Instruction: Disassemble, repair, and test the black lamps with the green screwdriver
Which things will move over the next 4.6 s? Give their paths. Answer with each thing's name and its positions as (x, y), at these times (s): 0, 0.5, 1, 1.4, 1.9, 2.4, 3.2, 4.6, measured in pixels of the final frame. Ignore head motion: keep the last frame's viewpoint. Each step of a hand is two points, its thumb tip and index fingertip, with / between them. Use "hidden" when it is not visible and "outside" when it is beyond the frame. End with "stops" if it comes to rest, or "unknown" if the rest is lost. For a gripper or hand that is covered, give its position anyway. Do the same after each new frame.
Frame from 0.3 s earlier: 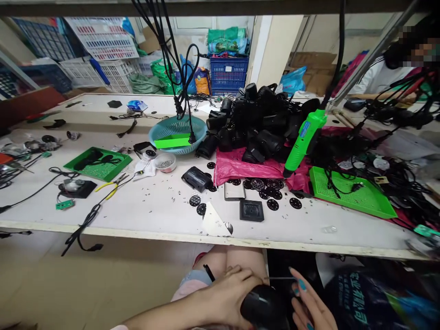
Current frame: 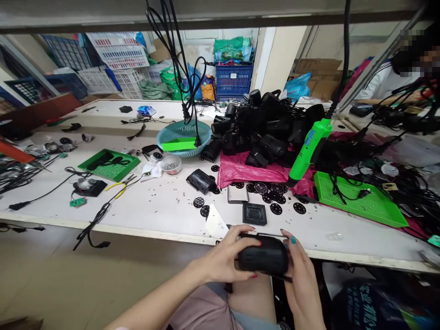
black cylindrical lamp with power cord: (263, 256) (252, 254) (250, 256) (250, 254) (244, 242) (244, 239) (251, 233) (252, 229)
green electric screwdriver: (309, 151) (309, 151) (309, 151) (309, 151) (309, 151) (309, 151) (309, 151) (198, 138)
left hand: (254, 279)/(263, 242) (244, 280)/(251, 227) (240, 283)/(247, 230) (240, 278)/(247, 237) (237, 237)/(241, 235) (239, 231)/(241, 234) (248, 226)/(244, 222) (257, 246)/(253, 215)
right hand: (292, 240)/(284, 232) (275, 231)/(265, 228) (271, 230)/(260, 229) (271, 232)/(262, 229) (254, 261)/(245, 248) (248, 241)/(244, 236) (257, 236)/(252, 227) (216, 143)/(220, 146)

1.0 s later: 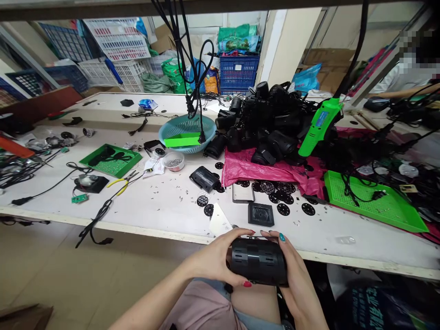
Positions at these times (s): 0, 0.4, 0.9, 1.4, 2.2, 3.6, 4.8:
black cylindrical lamp with power cord: (258, 261) (258, 259) (251, 246) (251, 242) (258, 235) (260, 231) (256, 224)
green electric screwdriver: (319, 128) (319, 128) (319, 128) (319, 128) (319, 128) (218, 140) hidden
left hand: (247, 291)/(254, 234) (247, 284)/(254, 240) (244, 241)/(248, 237) (245, 234)/(247, 236) (254, 228)/(250, 223) (265, 250)/(260, 216) (246, 222)/(251, 219)
right hand: (280, 234)/(267, 231) (281, 236)/(269, 232) (262, 267)/(253, 253) (255, 245)/(251, 239) (264, 239)/(259, 229) (222, 139)/(227, 142) unknown

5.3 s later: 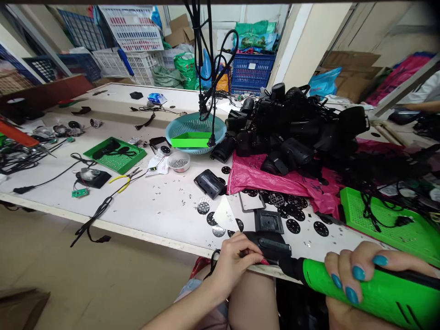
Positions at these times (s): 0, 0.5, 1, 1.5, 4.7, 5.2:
black cylindrical lamp with power cord: (267, 248) (268, 251) (266, 249) (267, 250) (270, 258) (270, 254)
green electric screwdriver: hidden (374, 294) (377, 282) (345, 237) (363, 247) (373, 256)
left hand: (267, 255)/(265, 258) (264, 259)/(261, 245) (273, 283)/(261, 225) (271, 279)/(265, 234) (278, 289)/(272, 236) (268, 248)/(270, 246)

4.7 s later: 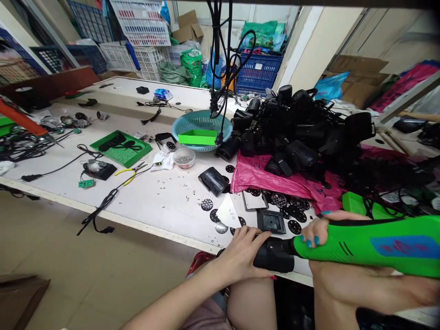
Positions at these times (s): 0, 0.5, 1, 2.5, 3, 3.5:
green electric screwdriver: (368, 246) (378, 255) (388, 265) (344, 278) (354, 282) (365, 293)
left hand: (279, 285)/(274, 234) (271, 246)/(272, 243) (268, 240)/(267, 242) (192, 193)/(195, 192) (194, 197)/(198, 192) (263, 268)/(256, 264)

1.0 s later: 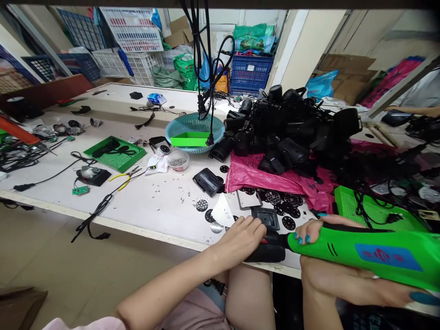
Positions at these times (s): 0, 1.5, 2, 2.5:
green electric screwdriver: (364, 251) (332, 269) (337, 271) (341, 279)
left hand: (261, 236)/(260, 239) (187, 194)/(189, 194) (188, 198)/(192, 193) (255, 264)/(249, 261)
right hand: (428, 305)/(324, 220) (330, 270)/(335, 274) (342, 256)/(330, 276) (329, 256)/(312, 291)

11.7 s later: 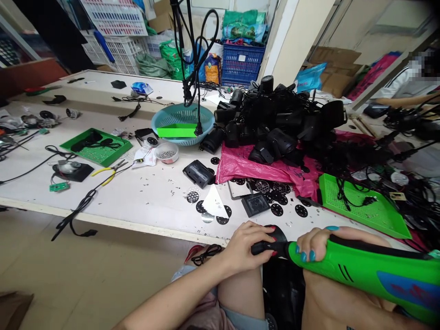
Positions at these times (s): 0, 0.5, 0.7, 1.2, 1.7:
black cylindrical lamp with power cord: (276, 257) (274, 255) (274, 256) (272, 254) (260, 269)
green electric screwdriver: (361, 270) (354, 267) (350, 268) (342, 241) (354, 192)
left hand: (276, 254)/(277, 245) (274, 255)/(278, 247) (273, 255)/(278, 248) (274, 254)/(276, 246) (257, 277)/(260, 239)
right hand: (398, 293)/(345, 236) (321, 259)/(298, 234) (348, 271)/(291, 234) (384, 284)/(293, 225) (321, 244)/(332, 225)

